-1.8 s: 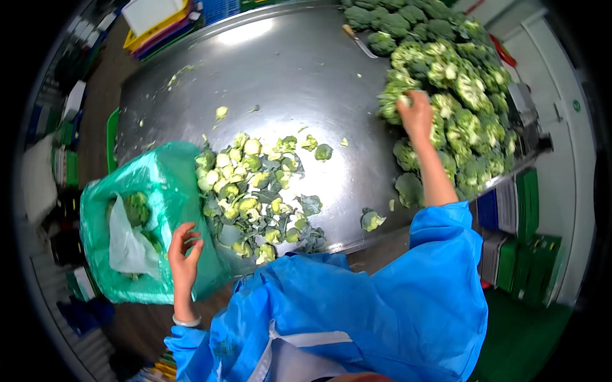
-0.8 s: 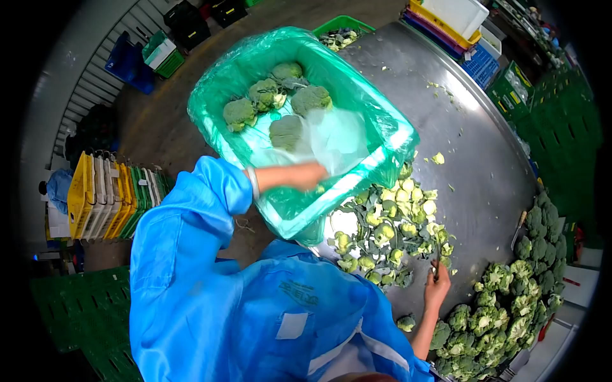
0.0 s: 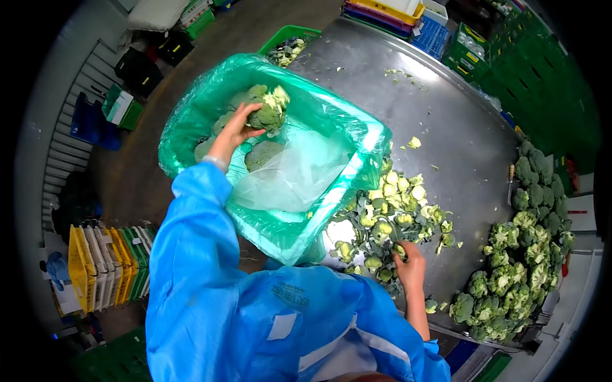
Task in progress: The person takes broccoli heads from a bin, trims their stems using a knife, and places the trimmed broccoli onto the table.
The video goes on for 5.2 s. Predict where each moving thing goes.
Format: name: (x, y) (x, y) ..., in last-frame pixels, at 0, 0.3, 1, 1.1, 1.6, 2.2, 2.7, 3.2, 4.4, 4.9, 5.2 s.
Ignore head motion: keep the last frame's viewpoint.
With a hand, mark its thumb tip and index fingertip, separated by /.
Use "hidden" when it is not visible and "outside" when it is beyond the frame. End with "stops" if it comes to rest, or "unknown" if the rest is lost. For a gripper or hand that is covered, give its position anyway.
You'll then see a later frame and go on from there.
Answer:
curved knife with wooden handle: hidden hidden (374, 255) (370, 258) (390, 264) (385, 263) (424, 263) (427, 257) (438, 272) (456, 259) (432, 275)
broccoli head: (267, 108) (300, 155) (350, 248) (347, 252) (338, 233) (349, 244) (358, 241) (374, 247) (382, 259) (374, 248) (390, 258)
left hand: (261, 103)/(257, 101) (275, 148)/(296, 139) (357, 261)/(347, 238) (354, 264)/(345, 243) (345, 267)/(335, 219) (358, 275)/(366, 251) (362, 270)/(364, 232) (379, 265)/(373, 236) (383, 293)/(404, 247) (389, 266)/(384, 234) (404, 276)/(396, 243)
right hand: (398, 252)/(402, 242) (404, 245)/(402, 230) (385, 263)/(385, 261) (384, 264)/(384, 263) (396, 271)/(394, 263) (398, 274)/(399, 271) (407, 272)/(410, 262) (409, 274)/(415, 254) (419, 288)/(424, 272) (437, 262)/(452, 248) (416, 289)/(421, 268)

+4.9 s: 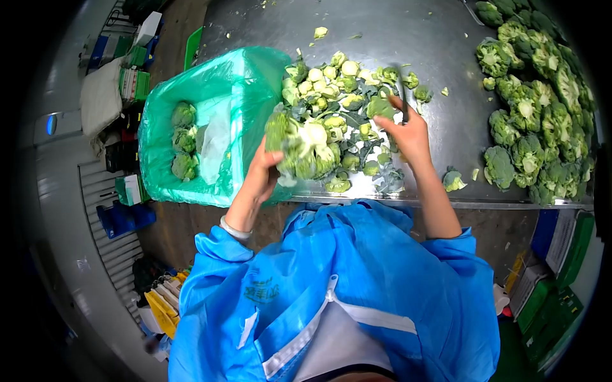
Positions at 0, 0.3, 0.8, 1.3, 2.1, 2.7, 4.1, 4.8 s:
curved knife with wooden handle: (404, 100) (362, 135) (362, 134) (379, 138) hidden hidden (313, 105) (345, 132)
broccoli head: (302, 147) (316, 147) (302, 152) (315, 151) (526, 53) hidden hidden hidden
large broccoli head: (204, 140) (204, 140) (204, 140) (204, 140) (204, 140) (204, 138) (259, 149) (286, 146)
left hand: (281, 154)/(284, 129) (287, 155)/(298, 128) (266, 141)/(305, 138) (280, 137)/(321, 143) (238, 135)/(248, 126) (210, 134)/(199, 136) (258, 185)/(240, 125) (271, 166)/(265, 133)
right hand: (372, 117)/(393, 92) (338, 162)/(345, 136) (354, 166)/(348, 157) (364, 168)/(366, 132) (529, 72)/(533, 65) (473, 91)/(466, 76) (287, 139)/(300, 139) (365, 133)/(360, 127)

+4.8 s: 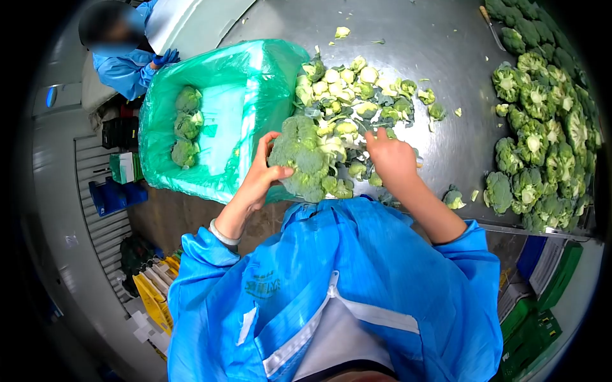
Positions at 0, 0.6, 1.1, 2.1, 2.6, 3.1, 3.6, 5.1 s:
curved knife with wooden handle: (361, 145) (330, 166) (339, 141) (330, 164) (362, 131) (323, 155) (387, 140) (348, 160)
large broccoli head: (306, 158) (294, 165) (303, 159) (285, 169) (281, 160) (310, 171) (302, 145) (322, 159)
left hand: (287, 175)/(280, 136) (268, 158)/(277, 139) (271, 145)/(291, 145) (260, 184)/(268, 139) (265, 180)/(255, 136) (275, 186)/(291, 155) (252, 137)/(292, 124) (293, 147)/(319, 154)
right hand: (381, 149)/(377, 142) (362, 155)/(349, 142) (334, 166)/(331, 135) (367, 156)/(366, 151) (382, 150)/(379, 141) (351, 163)/(350, 157) (401, 145)/(394, 131) (380, 156)/(369, 140)

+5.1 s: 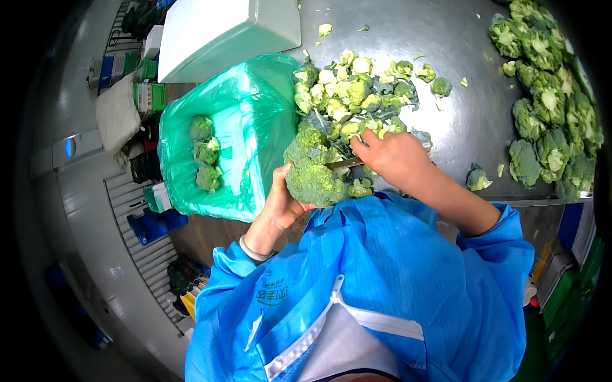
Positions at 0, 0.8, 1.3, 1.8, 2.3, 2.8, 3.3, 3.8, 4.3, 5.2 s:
curved knife with wooden handle: (344, 163) (515, 80) hidden (456, 106) (337, 138) (255, 157) (296, 162) (290, 169) (311, 158) (350, 140)
large broccoli head: (316, 169) (479, 87) hidden hidden hidden hidden hidden hidden hidden hidden
small leafy broccoli head: (206, 152) (206, 152) (206, 152) (206, 152) (203, 151) (196, 165) (276, 178) (252, 181) (254, 174) (285, 158)
left hand: (286, 163)/(318, 161) (334, 131)/(338, 117) (284, 138)/(286, 128) (193, 168)/(187, 166) (209, 156)/(191, 147) (178, 174)/(191, 160) (255, 189)/(264, 171) (255, 201)/(225, 164) (266, 200)/(216, 165) (276, 164)/(272, 136)
right hand: (378, 153)/(361, 139) (487, 92)/(497, 88) unknown

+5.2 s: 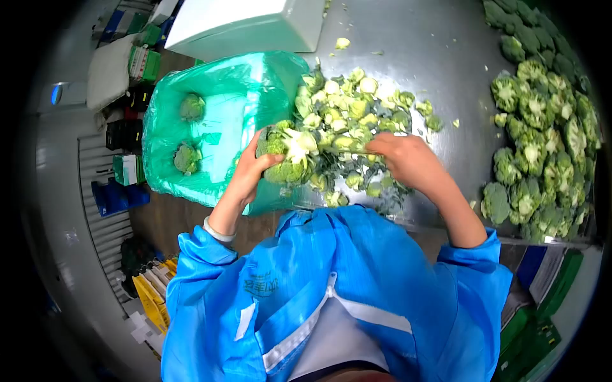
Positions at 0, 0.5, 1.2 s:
curved knife with wooden handle: (354, 152) (397, 143) (521, 261)
small leafy broccoli head: (287, 155) (372, 151) (519, 234)
left hand: (280, 159)/(278, 131) (357, 160)/(351, 117) (386, 144)/(389, 131)
right hand: (388, 155)/(370, 149) (383, 171)/(393, 137) (518, 249)/(517, 249)

